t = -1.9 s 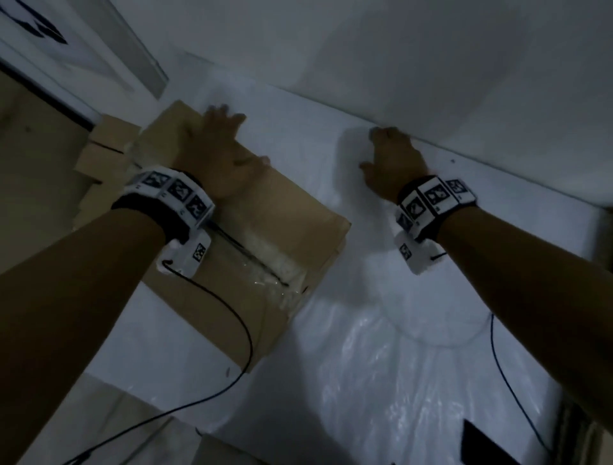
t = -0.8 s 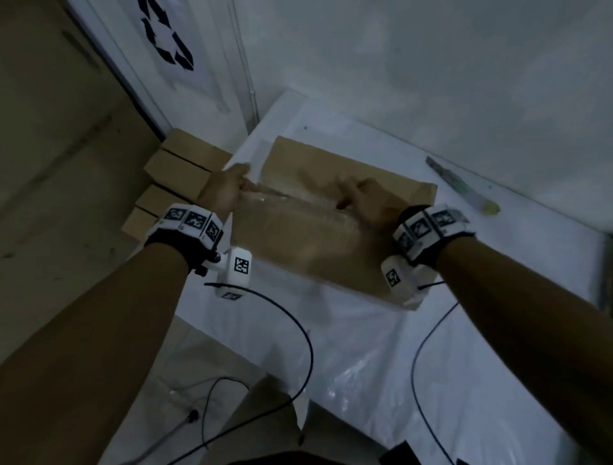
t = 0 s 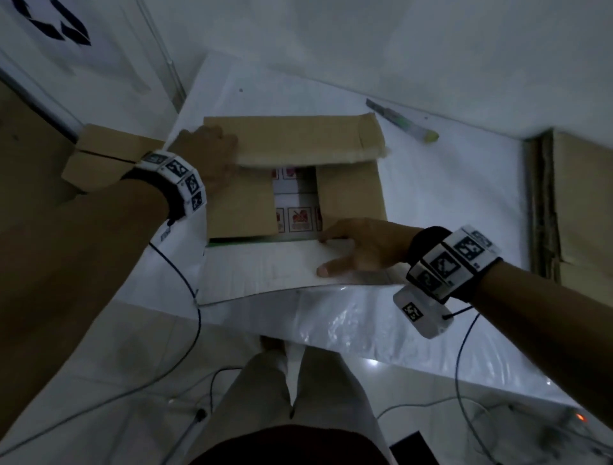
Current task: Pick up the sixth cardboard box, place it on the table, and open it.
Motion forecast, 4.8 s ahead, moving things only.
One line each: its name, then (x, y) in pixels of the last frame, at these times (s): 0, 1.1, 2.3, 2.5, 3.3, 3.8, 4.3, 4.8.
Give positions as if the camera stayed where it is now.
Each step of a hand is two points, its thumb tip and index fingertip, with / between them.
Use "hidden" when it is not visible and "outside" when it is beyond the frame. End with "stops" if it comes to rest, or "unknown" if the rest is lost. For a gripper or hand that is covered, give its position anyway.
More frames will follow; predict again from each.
cardboard box with green and white interior: (295, 197) (321, 195) (336, 169) (313, 180) (296, 187) (298, 181) (383, 115) (400, 139)
left hand: (235, 163)/(226, 146) (230, 234)/(241, 172) (285, 242)/(304, 224) (241, 220)/(253, 225) (194, 206)/(211, 207) (335, 254)/(333, 236) (376, 89)/(354, 77) (419, 137)/(343, 69)
right hand: (318, 272)/(320, 239) (393, 221)/(380, 205) (341, 227)/(321, 208) (348, 199)/(343, 204) (397, 175)/(411, 159) (401, 224)/(393, 205) (448, 146)/(440, 125) (468, 129)/(446, 118)

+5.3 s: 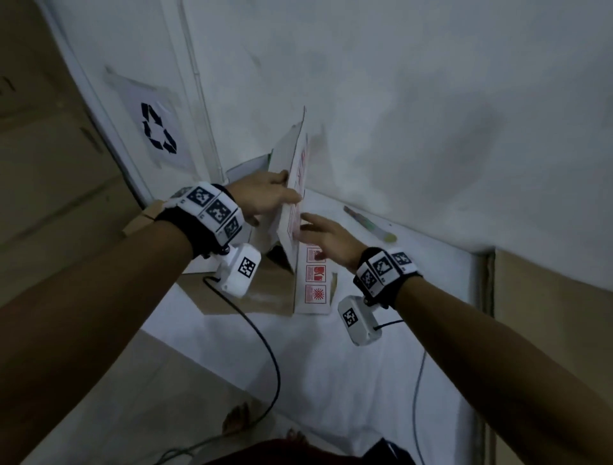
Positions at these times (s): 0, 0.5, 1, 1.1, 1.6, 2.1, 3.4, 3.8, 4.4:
cardboard box with green and white interior: (273, 240) (254, 218) (257, 239) (255, 247) (241, 248) (244, 254) hidden (241, 252) (240, 269)
left hand: (301, 195)/(293, 180) (259, 154)/(259, 155) (261, 205)/(253, 191) (260, 226)/(258, 219) (210, 242)/(212, 241) (233, 256)/(231, 232) unknown
right hand: (296, 235)/(293, 214) (287, 238)/(302, 241) (306, 249)/(308, 245) (303, 257)/(310, 248) (306, 229)/(318, 226) (268, 271)/(282, 239) unknown

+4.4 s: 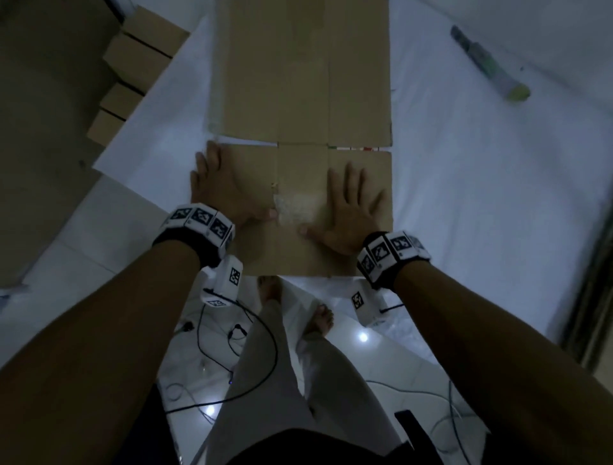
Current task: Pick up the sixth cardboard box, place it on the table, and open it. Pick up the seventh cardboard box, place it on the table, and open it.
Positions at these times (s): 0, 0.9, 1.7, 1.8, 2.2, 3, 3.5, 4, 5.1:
cardboard box with green and white interior: (302, 134) (303, 142) (522, 189) (585, 218) outside outside outside stops
left hand: (279, 217)/(219, 142) (243, 217)/(198, 183) (470, 252)/(465, 217) (541, 285)/(538, 258) outside outside/(606, 279) (393, 134)/(362, 92) (15, 79)/outside (72, 117)/(70, 121)
right hand: (299, 231)/(333, 171) (359, 215)/(395, 208) outside outside outside outside (594, 153)/outside (208, 53)/(226, 28) (152, 122)/(164, 128)

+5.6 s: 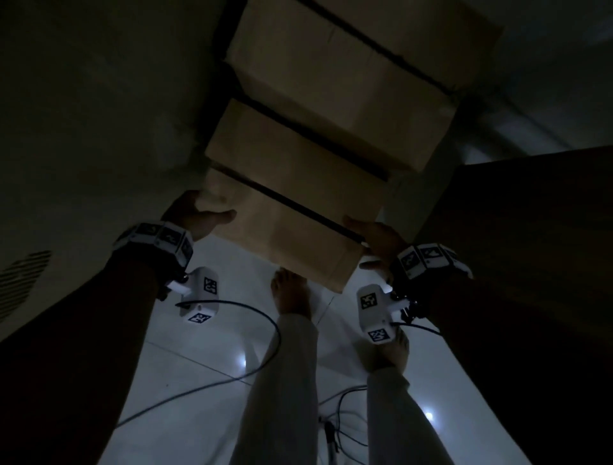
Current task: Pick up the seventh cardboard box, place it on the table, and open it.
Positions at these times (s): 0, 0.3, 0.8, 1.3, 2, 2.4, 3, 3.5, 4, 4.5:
taped brown cardboard box: (287, 197) (326, 222) hidden hidden hidden hidden hidden hidden hidden hidden

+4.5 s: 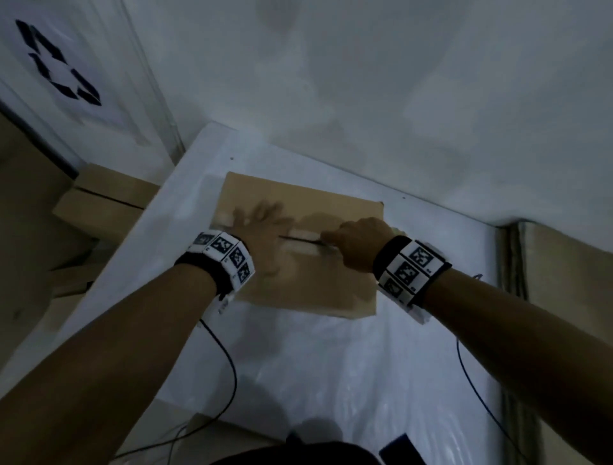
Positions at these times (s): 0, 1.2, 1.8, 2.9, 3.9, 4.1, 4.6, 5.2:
taped brown cardboard box: (299, 244) (304, 248) (296, 246) (309, 259) (287, 255) (286, 258) (268, 237) (268, 235)
utility knife with yellow end: (321, 244) (410, 287) (414, 269) (379, 254) (346, 247) (345, 249) (355, 254) (360, 267)
left hand: (285, 261)/(291, 211) (346, 257)/(327, 251) (344, 253)/(357, 203) (305, 208)/(273, 201) (292, 308)/(305, 260) (291, 324)/(302, 267) (307, 294)/(292, 251) (314, 281)/(303, 243)
right hand: (341, 243)/(324, 237) (400, 282)/(389, 284) (403, 273)/(394, 256) (348, 260)/(373, 232) (337, 261)/(342, 238) (332, 274)/(338, 237) (358, 246)/(363, 256) (361, 267)/(369, 276)

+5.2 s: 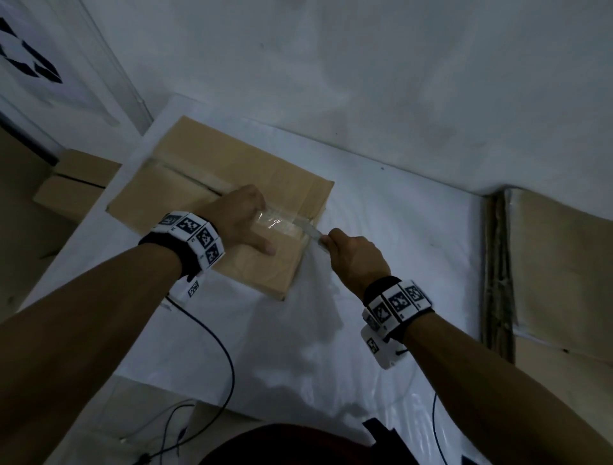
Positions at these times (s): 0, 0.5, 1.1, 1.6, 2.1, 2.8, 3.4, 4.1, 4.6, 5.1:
taped brown cardboard box: (222, 206) (223, 204) (221, 209) (219, 211) (216, 221) (234, 220) (239, 220) (201, 226) (194, 206) (225, 200)
utility knife with yellow end: (318, 236) (326, 233) (331, 246) (342, 246) (364, 219) (334, 159) (328, 144) (334, 172) stops
left hand: (273, 253)/(264, 215) (275, 205)/(266, 202) (281, 217)/(280, 207) (277, 220)/(262, 222) (273, 236)/(261, 231) (295, 231)/(311, 171) (304, 213)/(307, 166) (197, 129)/(193, 110) (69, 147)/(40, 141) (127, 242)/(119, 221)
right hand: (325, 238)/(335, 248) (330, 236)/(329, 230) (318, 253)/(313, 241) (316, 244)/(317, 241) (344, 216)/(344, 211) (341, 173)/(339, 162) (331, 146)/(334, 143) (259, 222)/(251, 195) (292, 202)/(288, 193) (247, 229)/(248, 192)

